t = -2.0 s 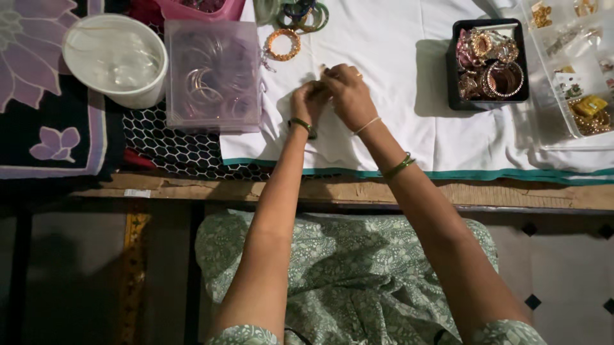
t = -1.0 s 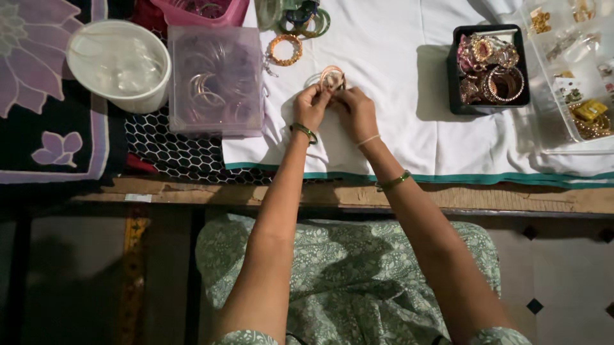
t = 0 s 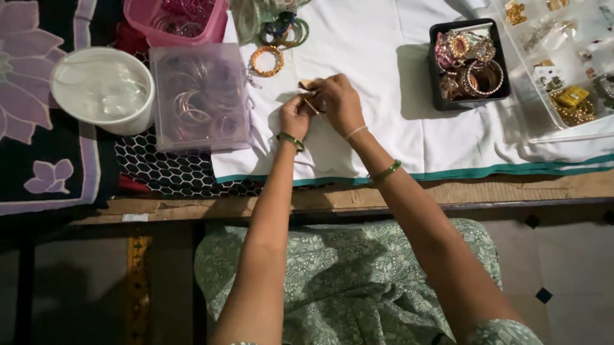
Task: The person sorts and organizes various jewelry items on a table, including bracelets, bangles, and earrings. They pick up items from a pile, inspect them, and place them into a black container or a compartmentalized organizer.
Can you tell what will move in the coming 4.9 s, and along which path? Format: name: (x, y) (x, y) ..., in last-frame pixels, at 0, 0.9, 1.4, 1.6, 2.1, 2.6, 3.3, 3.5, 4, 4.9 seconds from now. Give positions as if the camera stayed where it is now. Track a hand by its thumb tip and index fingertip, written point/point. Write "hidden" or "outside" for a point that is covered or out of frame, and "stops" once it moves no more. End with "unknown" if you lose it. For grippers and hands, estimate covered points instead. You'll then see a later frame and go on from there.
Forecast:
thin rose-gold bangles: (311, 103) (488, 15) (474, 47) (463, 47) stops
orange-gold beaded bangle: (267, 61) (267, 61) (267, 61) (267, 61) (267, 61) (261, 52) (328, 52) (317, 58) (314, 67) (314, 67)
small silver charm: (253, 81) (253, 81) (253, 81) (253, 81) (253, 81) (286, 85) (331, 91) (331, 87) (328, 91) hidden
small brown and beige scrap: (308, 84) (371, 97) (374, 96) (376, 96) (373, 96) (373, 95) (373, 91) (373, 93) (364, 78) hidden
left hand: (311, 102)/(313, 94) (468, 19)/(475, 15) (437, 70)/(464, 57) (369, 60)/(385, 34) (250, 113)/(193, 74) (267, 77)/(265, 53) (331, 79)/(330, 70) (326, 80)/(321, 65) (319, 96)/(318, 91) (313, 94)/(310, 81)
right hand: (326, 92)/(317, 82) (372, 113)/(380, 104) (371, 115)/(377, 112) (378, 108)/(381, 105) (376, 108)/(380, 105) (377, 107)/(380, 103) (377, 104)/(379, 100) (378, 105)/(380, 101) (371, 91)/(368, 84) (465, 43)/(465, 34)

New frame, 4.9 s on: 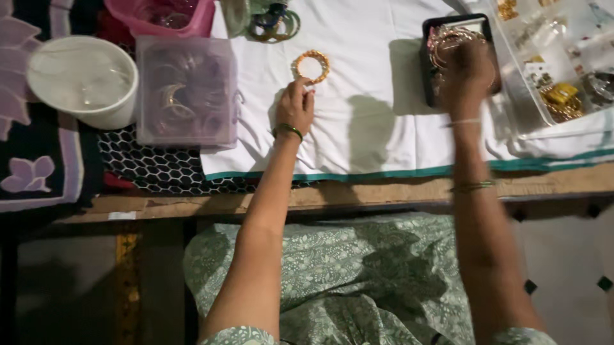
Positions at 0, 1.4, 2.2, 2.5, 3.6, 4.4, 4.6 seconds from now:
orange-gold beaded bangle: (311, 67) (311, 99) (308, 99) (343, 65) (496, 24) stops
clear compartment organizer: (561, 59) (561, 59) (561, 59) (561, 59) (566, 63) outside outside
left hand: (312, 93)/(309, 80) (327, 110)/(305, 80) (316, 103)/(309, 83) (330, 111)/(305, 80) (326, 109)/(310, 92) stops
right hand: (462, 47)/(462, 38) (322, 66)/(315, 57) (314, 107)/(313, 98) (350, 97)/(345, 89) (522, 110)/(529, 105) (428, 98)/(485, 83) (423, 102)/(478, 92)

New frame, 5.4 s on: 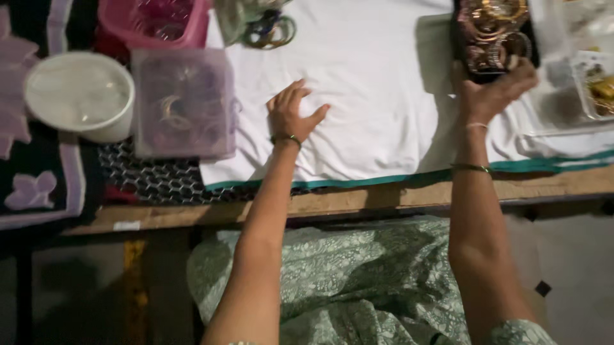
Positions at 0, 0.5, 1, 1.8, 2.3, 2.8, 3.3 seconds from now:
small brown and beige scrap: hidden (375, 80) (341, 103) (374, 82) (370, 82) (377, 77) (360, 93)
pink tub of bangles: (153, 20) (153, 20) (126, 37) (319, 41) (315, 56) stops
left hand: (326, 107)/(309, 93) (310, 78)/(297, 63) (163, 77)/(146, 77) (325, 96)/(305, 91) (325, 114)/(271, 69) (319, 110)/(275, 74) (315, 112)/(274, 74)
right hand: (463, 68)/(528, 61) (377, 80)/(381, 81) (338, 107)/(342, 105) (373, 86)/(376, 84) (369, 89)/(372, 84) (376, 86)/(379, 68) (343, 96)/(360, 65)

